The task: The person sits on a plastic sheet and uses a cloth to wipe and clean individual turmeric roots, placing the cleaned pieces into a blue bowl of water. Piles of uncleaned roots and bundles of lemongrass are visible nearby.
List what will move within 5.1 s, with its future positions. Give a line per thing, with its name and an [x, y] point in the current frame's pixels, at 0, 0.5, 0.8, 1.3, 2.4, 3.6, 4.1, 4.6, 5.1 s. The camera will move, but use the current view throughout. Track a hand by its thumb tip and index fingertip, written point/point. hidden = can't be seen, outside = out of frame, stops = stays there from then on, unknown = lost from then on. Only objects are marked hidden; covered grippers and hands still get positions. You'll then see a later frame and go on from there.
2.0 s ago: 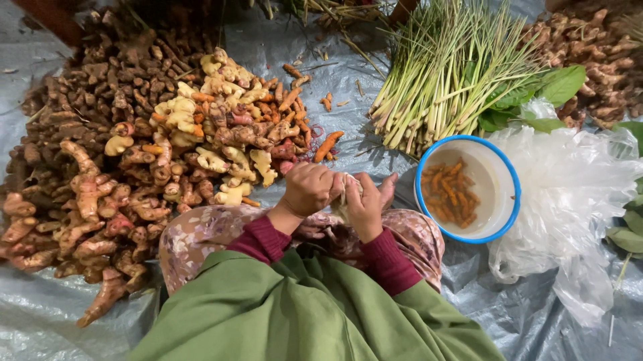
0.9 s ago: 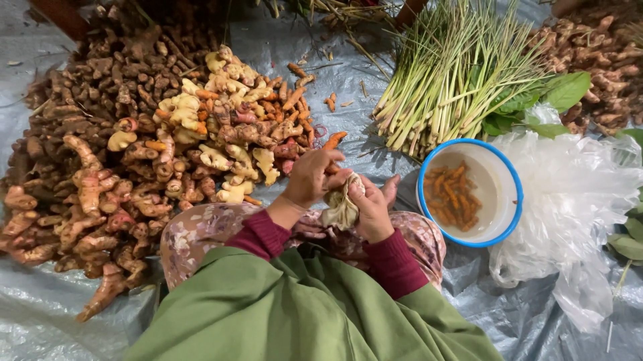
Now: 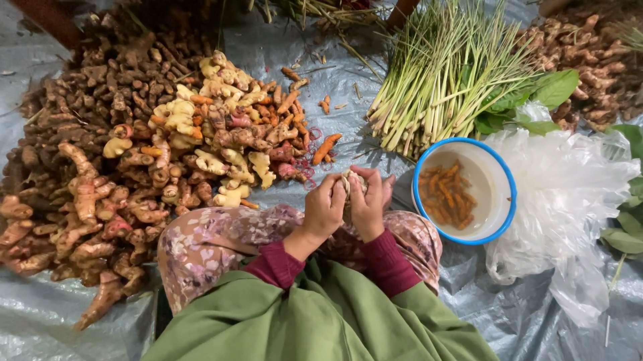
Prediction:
stained cream cloth: [348, 189] [364, 176] [348, 172] [343, 182] [372, 188] [378, 189] [334, 239] [355, 206] [365, 190]
orange turmeric root: [330, 169] [344, 186] hidden hidden [350, 190] [351, 196] [358, 187] [364, 180] [354, 178]
left hand: [340, 184]/[347, 179] [333, 181]/[341, 178] [338, 182]/[341, 186] [333, 178]/[343, 184] [341, 185]/[338, 156] [336, 192]/[347, 174] [343, 206]/[361, 213] [352, 202]/[342, 204] [365, 204]/[352, 166]
right hand: [350, 174]/[353, 163] [392, 169]/[371, 159] [351, 176]/[350, 175] [347, 184]/[344, 165] [398, 168]/[373, 161] [402, 164]/[376, 172] [341, 200]/[335, 201] [379, 191]/[386, 179] [364, 182]/[362, 162]

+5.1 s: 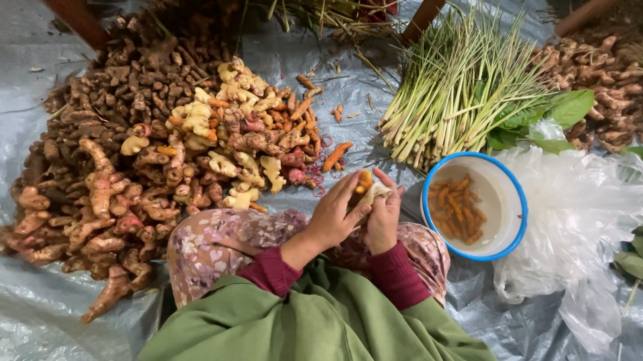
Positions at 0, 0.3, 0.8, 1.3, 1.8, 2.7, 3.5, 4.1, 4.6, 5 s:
stained cream cloth: [374, 195] [345, 214] [350, 194] [376, 195] [369, 195] [366, 198] [360, 200] [348, 201] [361, 204] [370, 205]
orange turmeric root: [364, 182] [342, 184] [350, 189] [357, 194] [351, 199] hidden [351, 173] [346, 189] [343, 202] [351, 203]
left hand: [374, 208]/[362, 170] [336, 176]/[348, 169] [341, 181]/[349, 174] [350, 187]/[350, 166] [345, 185]/[349, 164] [349, 198]/[367, 183] [353, 192]/[341, 162] [342, 191]/[349, 176] [337, 193]/[342, 172] [345, 196]/[350, 184]
right hand: [373, 186]/[372, 166] [337, 210]/[353, 171] [354, 204]/[353, 172] [392, 178]/[367, 170] [367, 193]/[364, 186] [366, 193]/[361, 184] [357, 189]/[361, 176] [347, 199]/[347, 171] [353, 193]/[355, 177] [368, 181]/[364, 178]

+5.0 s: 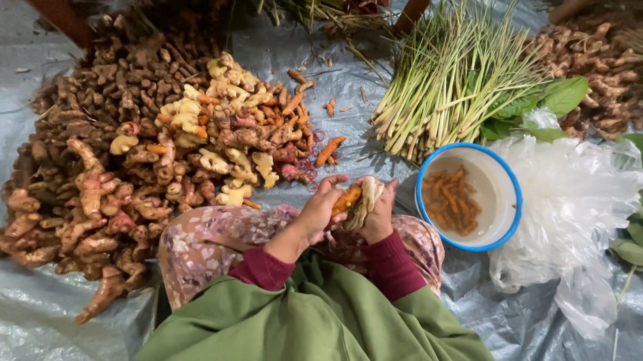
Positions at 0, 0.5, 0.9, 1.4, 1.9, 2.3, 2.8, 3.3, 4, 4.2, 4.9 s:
stained cream cloth: [365, 200] [357, 198] [357, 190] [352, 198] [366, 194] [360, 198] [359, 199] [349, 198] [357, 190] [367, 196] [350, 201]
orange turmeric root: [347, 199] [338, 191] [347, 190] [351, 190] [354, 191] [342, 199] [340, 199] [335, 199] [346, 203] [353, 192] [345, 186]
left hand: [340, 192]/[345, 179] [342, 183]/[349, 176] [338, 187]/[338, 172] [335, 186]/[342, 166] [340, 188]/[344, 169] [345, 191]/[353, 184] [329, 170]/[336, 173] [336, 183]/[345, 191] [341, 183]/[342, 188] [341, 183]/[346, 195] [330, 176]/[340, 173]
right hand: [363, 176]/[359, 173] [354, 187]/[350, 172] [357, 180]/[348, 178] [352, 189]/[343, 180] [379, 172]/[371, 183] [355, 183]/[344, 188] [353, 185]/[351, 188] [343, 190]/[343, 182] [362, 185]/[354, 182] [380, 175]/[366, 183] [346, 187]/[350, 160]

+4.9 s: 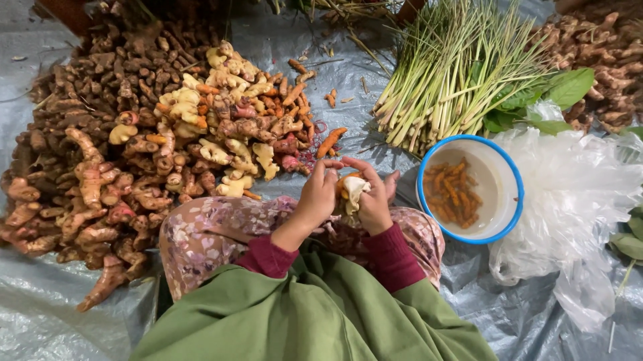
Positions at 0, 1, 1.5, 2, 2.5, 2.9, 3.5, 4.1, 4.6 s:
stained cream cloth: [353, 196] [350, 209] [362, 195] [355, 199] [358, 199] [359, 199] [345, 215] [349, 180] [331, 176]
orange turmeric root: [348, 180] [348, 184] [352, 178] [340, 173] [341, 196] [345, 193] [332, 180] [386, 162] [342, 162]
left hand: [333, 171]/[342, 168] [353, 192]/[361, 184] [358, 190]/[351, 180] [327, 170]/[335, 159] [339, 185]/[347, 179] [342, 184]/[348, 174] [339, 177]/[321, 151] [322, 176]/[318, 187] [347, 191]/[331, 159]
right hand: [348, 182]/[352, 155] [350, 180]/[345, 180] [359, 176]/[366, 186] [368, 172]/[360, 158] [352, 184]/[344, 181] [365, 190]/[352, 184] [345, 188]/[339, 179] [372, 172]/[398, 154] [347, 183]/[351, 158]

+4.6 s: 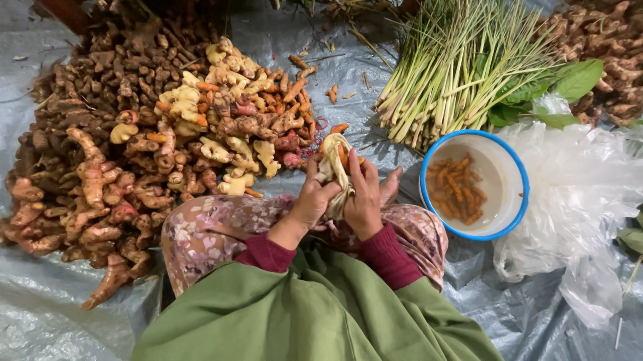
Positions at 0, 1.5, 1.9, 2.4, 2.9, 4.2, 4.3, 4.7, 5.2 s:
stained cream cloth: [334, 172] [321, 183] [342, 183] [333, 173] [344, 173] [359, 175] [357, 158] [359, 175] [347, 181]
orange turmeric root: [345, 158] [331, 180] [341, 165] [335, 163] [336, 168] [326, 159] [338, 171] [363, 188] [346, 179]
left hand: [350, 187]/[334, 155] [322, 163]/[322, 166] [337, 173]/[347, 166] [329, 167]/[337, 171] [341, 167]/[341, 159] [310, 154]/[314, 164] [331, 160]/[339, 170] [351, 176]/[356, 195] [338, 180]/[343, 192]
right hand: [350, 180]/[354, 154] [336, 180]/[337, 178] [355, 168]/[349, 170] [346, 182]/[347, 174] [350, 178]/[351, 170] [383, 169]/[381, 146] [338, 184]/[348, 151] [386, 162]/[372, 159] [358, 169]/[352, 173]

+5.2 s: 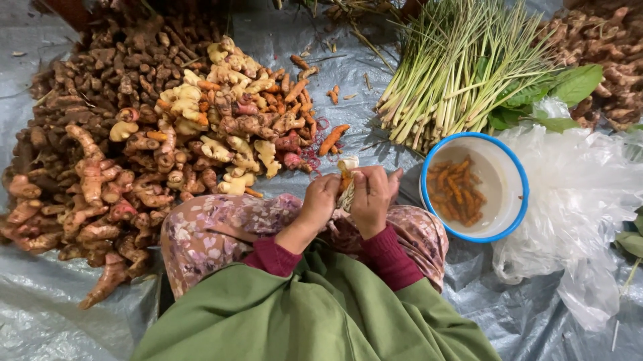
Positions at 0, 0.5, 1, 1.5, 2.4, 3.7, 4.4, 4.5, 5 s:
stained cream cloth: [348, 183] [351, 177] [352, 165] [350, 156] [328, 210] [368, 204] [378, 228] [377, 230] [372, 216]
orange turmeric root: [346, 180] [344, 176] [340, 165] [332, 176] hidden [324, 144] stops
left hand: [337, 182]/[343, 193] [336, 174]/[340, 187] [356, 179]/[330, 142] [338, 178]/[343, 155] [324, 169]/[336, 159] [366, 197]/[369, 187] [386, 215]/[380, 216] [384, 211]/[381, 214] [374, 201]/[371, 201]
right hand: [358, 171]/[352, 175] [358, 172]/[357, 158] [359, 168]/[351, 156] [342, 182]/[340, 156] [329, 183]/[327, 172] [377, 177]/[386, 161] [460, 193]/[465, 193] [459, 196]/[460, 195] [478, 185]/[482, 181]

